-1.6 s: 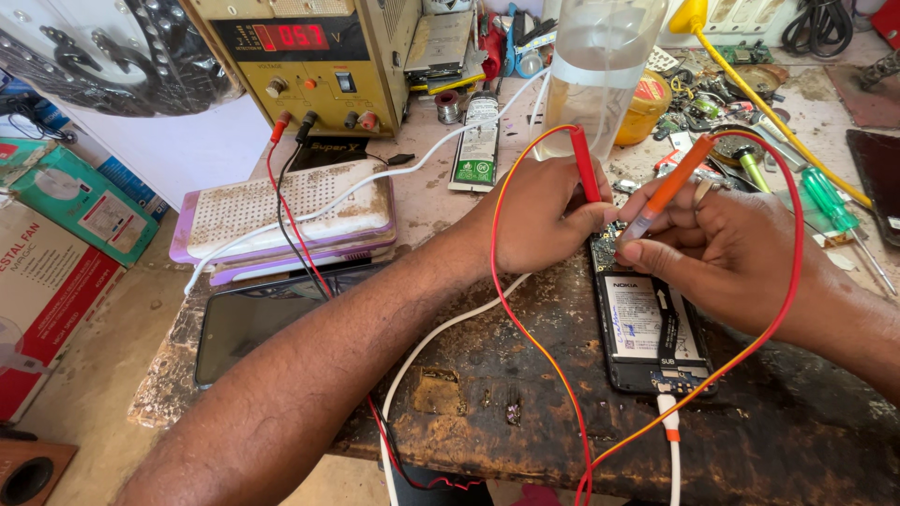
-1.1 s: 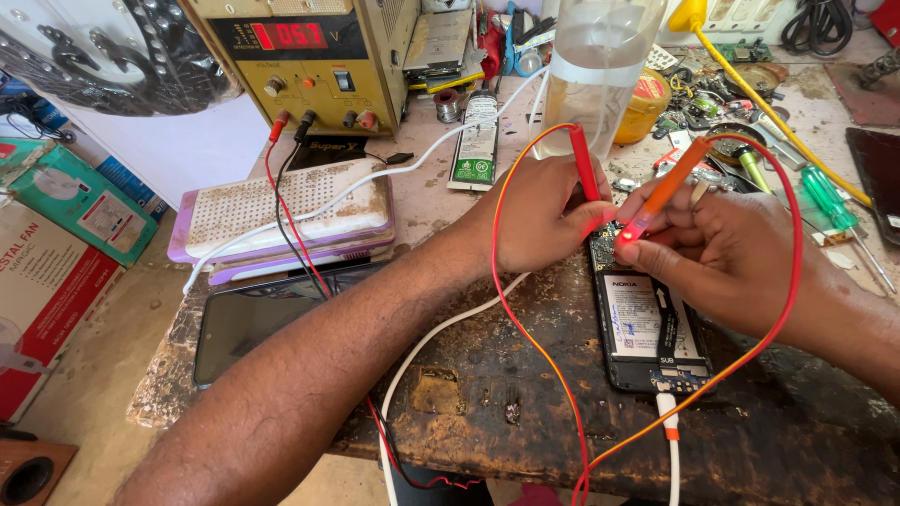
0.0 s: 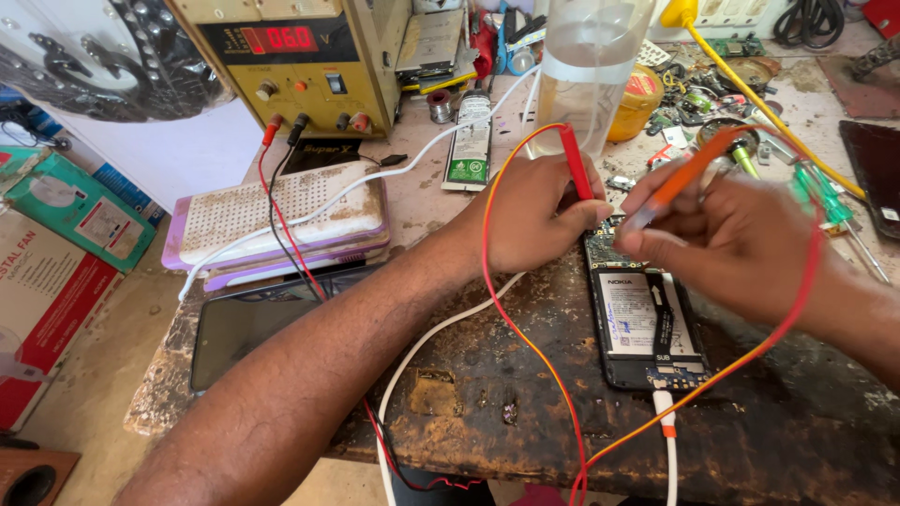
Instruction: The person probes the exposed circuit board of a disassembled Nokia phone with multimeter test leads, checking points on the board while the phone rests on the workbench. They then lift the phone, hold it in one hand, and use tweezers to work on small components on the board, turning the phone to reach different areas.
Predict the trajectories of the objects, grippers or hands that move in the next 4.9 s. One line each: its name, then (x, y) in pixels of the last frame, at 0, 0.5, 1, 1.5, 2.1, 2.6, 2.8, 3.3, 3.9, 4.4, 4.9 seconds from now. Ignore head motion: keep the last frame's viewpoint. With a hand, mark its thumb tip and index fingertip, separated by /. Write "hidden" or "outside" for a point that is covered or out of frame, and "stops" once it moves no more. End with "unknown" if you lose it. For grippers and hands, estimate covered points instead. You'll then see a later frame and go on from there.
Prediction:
disassembled Nokia phone: (641, 305) (641, 305) (633, 315) (626, 320) (640, 304) (640, 304) (640, 304) (640, 304) (640, 304) (631, 285) (629, 262)
red test probe: (577, 166) (544, 206) (584, 257) (589, 267) (599, 261) (436, 213) (454, 232) (427, 248) stops
orange test probe with indicator light: (675, 183) (785, 205) (744, 294) (752, 251) (703, 225) (619, 217) (591, 215) (531, 209) (485, 182) stops
black metal tweezers: hidden hidden (788, 185) (788, 185) (788, 185) (788, 185) (788, 185) (788, 185) (784, 209) (717, 205) (720, 177)
left hand: (604, 215)/(594, 206) (604, 197)/(577, 245) (582, 271)/(590, 254) (601, 311)/(576, 270) (638, 241)/(664, 143) (425, 203)/(475, 205) (418, 243)/(478, 226) (559, 232)/(546, 217) (591, 291)/(549, 255) (610, 273)/(564, 201) (618, 242)/(594, 206)
right hand: (629, 238)/(629, 223) (675, 205)/(661, 189) (660, 289)/(652, 275) (653, 277)/(665, 247) (674, 213)/(628, 143) (769, 191)/(761, 166) (812, 180)/(814, 146) (755, 205)/(750, 171) (702, 175)/(700, 209) (667, 208)/(669, 248) (663, 215)/(659, 213)

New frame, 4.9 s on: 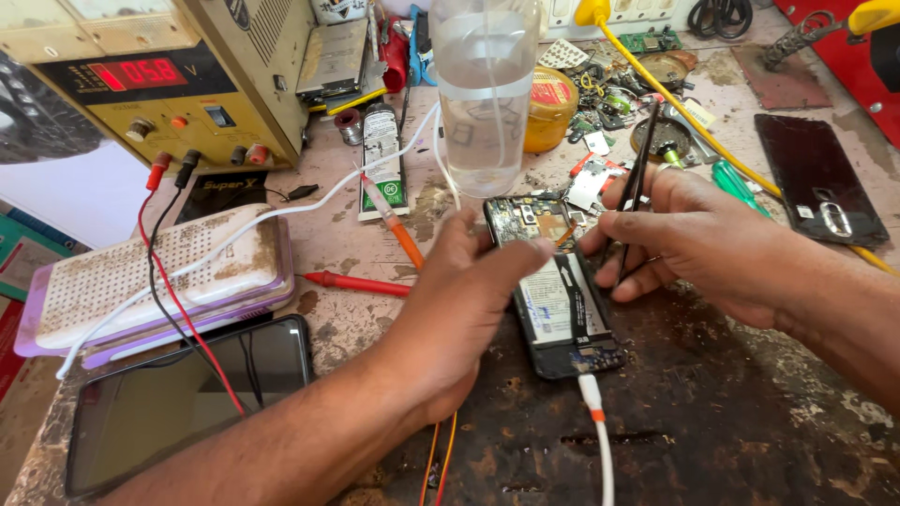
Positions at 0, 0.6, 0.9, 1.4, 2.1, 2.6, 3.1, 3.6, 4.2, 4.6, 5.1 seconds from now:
disassembled Nokia phone: (553, 287) (544, 238) (541, 241) (545, 237) (544, 238) (541, 239) (542, 238) (542, 235) (542, 237) (553, 237) (551, 236)
black metal tweezers: (636, 190) (738, 69) (745, 83) (774, 80) (781, 104) (769, 101) (769, 98) (709, 109) (679, 129) (650, 224) (816, 86)
left hand: (548, 258)/(527, 217) (547, 251)/(544, 201) (541, 247)/(538, 190) (545, 247)/(539, 184) (546, 250)/(539, 188) (541, 249)/(532, 190) (542, 247)/(533, 188) (536, 242)/(531, 188) (530, 229)/(522, 174) stops
right hand: (599, 217)/(597, 215) (687, 134)/(668, 106) (674, 133)/(670, 109) (657, 158)/(677, 114) (640, 169)/(661, 133) (639, 163)/(658, 133) (640, 167)/(663, 132) (654, 156)/(647, 144) (660, 223)/(633, 215) (596, 265)/(589, 243) (814, 41)/(736, 119)

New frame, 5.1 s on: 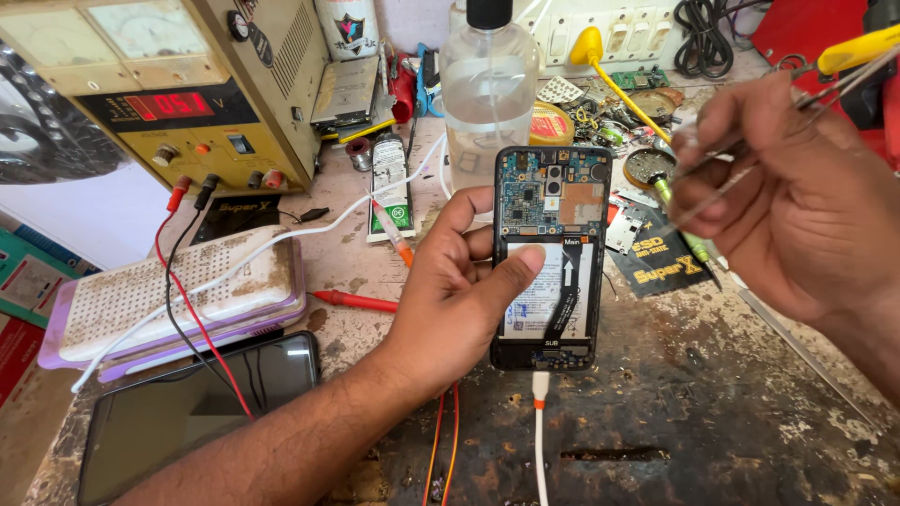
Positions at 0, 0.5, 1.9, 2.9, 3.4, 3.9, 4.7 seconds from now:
disassembled Nokia phone: (550, 259) (537, 237) (537, 240) (547, 246) (557, 248) (558, 251) (545, 261)
black metal tweezers: (780, 129) (711, 162) (695, 165) (732, 157) (703, 191) (697, 192) (679, 218)
left hand: (536, 254)/(527, 199) (521, 237)/(505, 190) (525, 242)/(506, 194) (533, 246)/(527, 195) (547, 258)/(543, 200) (548, 261)/(544, 203) (520, 228)/(535, 212)
right hand: (787, 85)/(720, 153) (664, 180)/(642, 171) (660, 178)/(632, 176) (684, 193)/(666, 175) (646, 219)/(651, 194) (649, 218)/(652, 197) (621, 244)/(624, 223)

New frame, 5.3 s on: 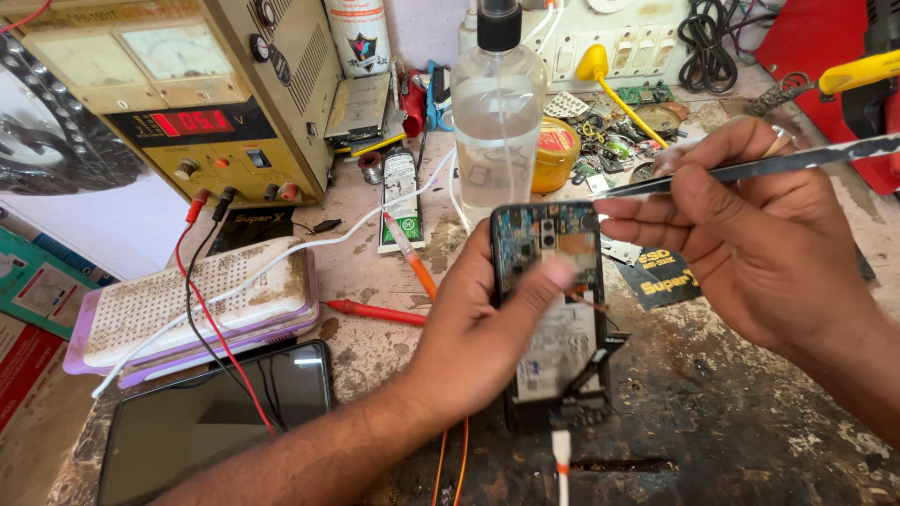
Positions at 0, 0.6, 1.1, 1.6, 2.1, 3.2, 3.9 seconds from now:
disassembled Nokia phone: (553, 316) (556, 314) (540, 282) (544, 287) (548, 287) (560, 298) (544, 313)
black metal tweezers: (745, 170) (753, 169) (753, 229) (747, 261) (738, 338) (700, 348) (724, 243)
left hand: (561, 273)/(556, 236) (587, 308)/(556, 224) (569, 279)/(532, 191) (572, 282)/(531, 195) (564, 270)/(491, 137) (558, 265)/(513, 166) (544, 293)/(524, 164)
right hand: (701, 176)/(689, 167) (744, 169)/(716, 153) (697, 241)/(695, 205) (662, 278)/(686, 228) (671, 338)/(647, 269) (664, 373)/(627, 293) (654, 242)/(643, 205)

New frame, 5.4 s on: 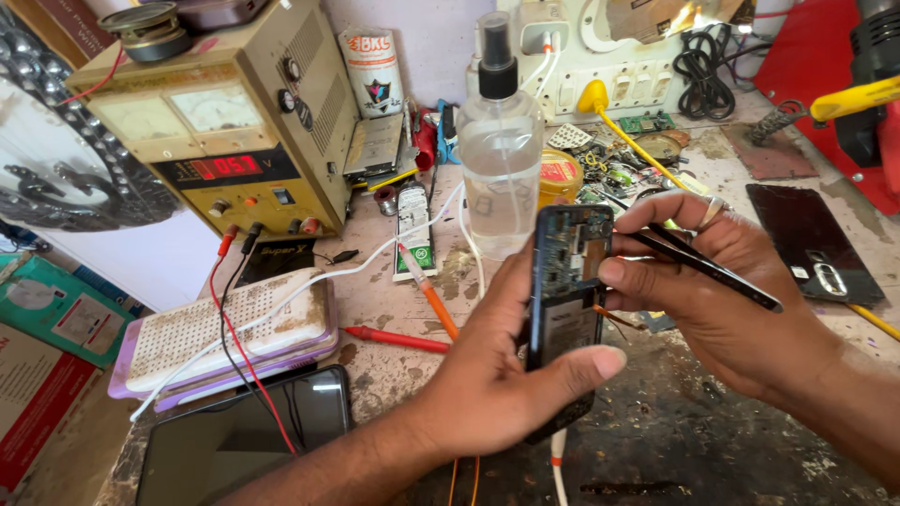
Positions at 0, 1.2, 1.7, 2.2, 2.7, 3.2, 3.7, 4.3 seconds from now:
disassembled Nokia phone: (568, 316) (546, 320) (554, 328) (549, 333) (541, 333) (545, 341) (546, 347) (534, 338)
black metal tweezers: (700, 264) (642, 414) (649, 400) (580, 353) (564, 363) (564, 365) (567, 364) (706, 355)
left hand: (603, 358)/(571, 231) (471, 257)/(598, 276) (471, 256)/(558, 204) (461, 258)/(528, 201) (459, 263)/(517, 204) (481, 268)/(531, 215) (503, 277)/(524, 220) (494, 257)/(547, 214)
right hand: (618, 274)/(626, 233) (613, 405)/(605, 367) (598, 388)/(581, 348) (602, 407)/(560, 366) (599, 411)/(543, 359) (589, 410)/(544, 361) (585, 404)/(557, 365) (605, 362)/(588, 321)

